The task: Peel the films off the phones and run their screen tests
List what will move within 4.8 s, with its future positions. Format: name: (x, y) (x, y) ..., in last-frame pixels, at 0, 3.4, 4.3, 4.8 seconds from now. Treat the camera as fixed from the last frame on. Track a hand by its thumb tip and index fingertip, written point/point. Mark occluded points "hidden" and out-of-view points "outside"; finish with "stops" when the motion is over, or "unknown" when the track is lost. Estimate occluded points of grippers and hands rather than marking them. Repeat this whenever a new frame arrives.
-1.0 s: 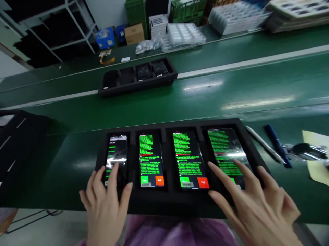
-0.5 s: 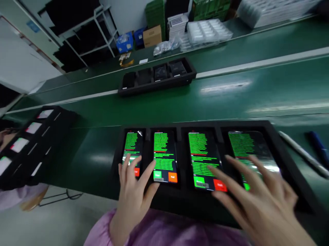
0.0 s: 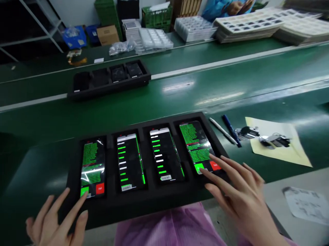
left hand: (80, 214)/(80, 196) (90, 206)/(86, 191) (95, 184)/(92, 170) (126, 188)/(121, 165)
right hand: (210, 184)/(203, 172) (199, 166)/(192, 156) (179, 176)/(170, 164) (179, 173)/(167, 161)

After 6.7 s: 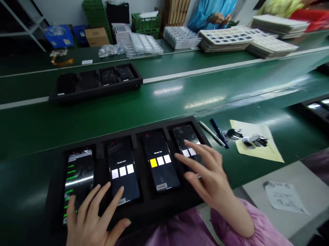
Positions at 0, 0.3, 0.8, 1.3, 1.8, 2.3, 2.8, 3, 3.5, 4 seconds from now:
left hand: (124, 212)/(123, 188) (124, 211)/(123, 188) (125, 210)/(122, 189) (121, 204)/(111, 179) (77, 220)/(52, 204) (75, 225)/(63, 207) (109, 232)/(98, 199) (128, 223)/(116, 191) (136, 231)/(123, 197) (149, 211)/(141, 189)
right hand: (184, 168)/(176, 156) (208, 160)/(197, 153) (201, 173)/(188, 162) (172, 187)/(167, 177) (172, 187)/(165, 177) unknown

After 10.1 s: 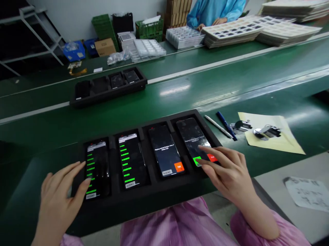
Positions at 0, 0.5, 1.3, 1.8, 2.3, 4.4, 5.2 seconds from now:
black foam tray with four phones: (149, 157) (149, 157) (149, 157) (149, 157) (149, 157) (146, 127) (143, 103)
left hand: (89, 178)/(85, 165) (81, 169)/(80, 159) (117, 149)/(119, 143) (89, 166)/(87, 154) (93, 166)/(91, 155) (83, 162)/(71, 152) (148, 134)/(147, 134)
right hand: (208, 165)/(200, 162) (177, 191)/(168, 176) (163, 135)/(160, 129) (191, 131)/(183, 130) (188, 134)/(182, 130) unknown

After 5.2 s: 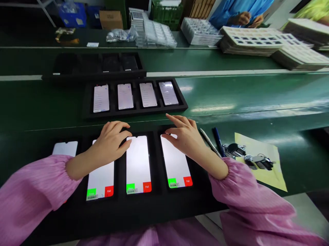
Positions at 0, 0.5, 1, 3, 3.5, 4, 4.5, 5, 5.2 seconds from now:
clear protective screen film: (138, 164) (138, 164) (166, 180) hidden hidden (125, 169) (136, 157) (137, 161) (140, 162)
left hand: (129, 138)/(130, 137) (188, 203)/(185, 209) (143, 168)/(155, 172) outside/(149, 242) unknown
right hand: (163, 133)/(165, 135) (202, 202)/(199, 213) (202, 195)/(189, 196) unknown

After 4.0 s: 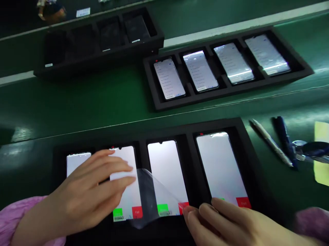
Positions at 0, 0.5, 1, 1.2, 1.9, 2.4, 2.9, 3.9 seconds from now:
clear protective screen film: (152, 198) (166, 179) (166, 181) (168, 179) (157, 195) (162, 141) (168, 148) (162, 167)
left hand: (115, 179)/(130, 179) (105, 154)/(107, 148) (138, 151)/(143, 144) (152, 142)/(152, 142) (129, 164)/(138, 172) (145, 146)/(147, 139) (112, 154)/(114, 146) (98, 196)/(103, 190)
right hand: (198, 232)/(191, 223) (179, 168)/(181, 170) (162, 141)/(161, 139) (171, 144)/(163, 140) (197, 230)/(184, 223) (176, 138)/(180, 139) (186, 143)/(191, 145) (182, 179)/(186, 178)

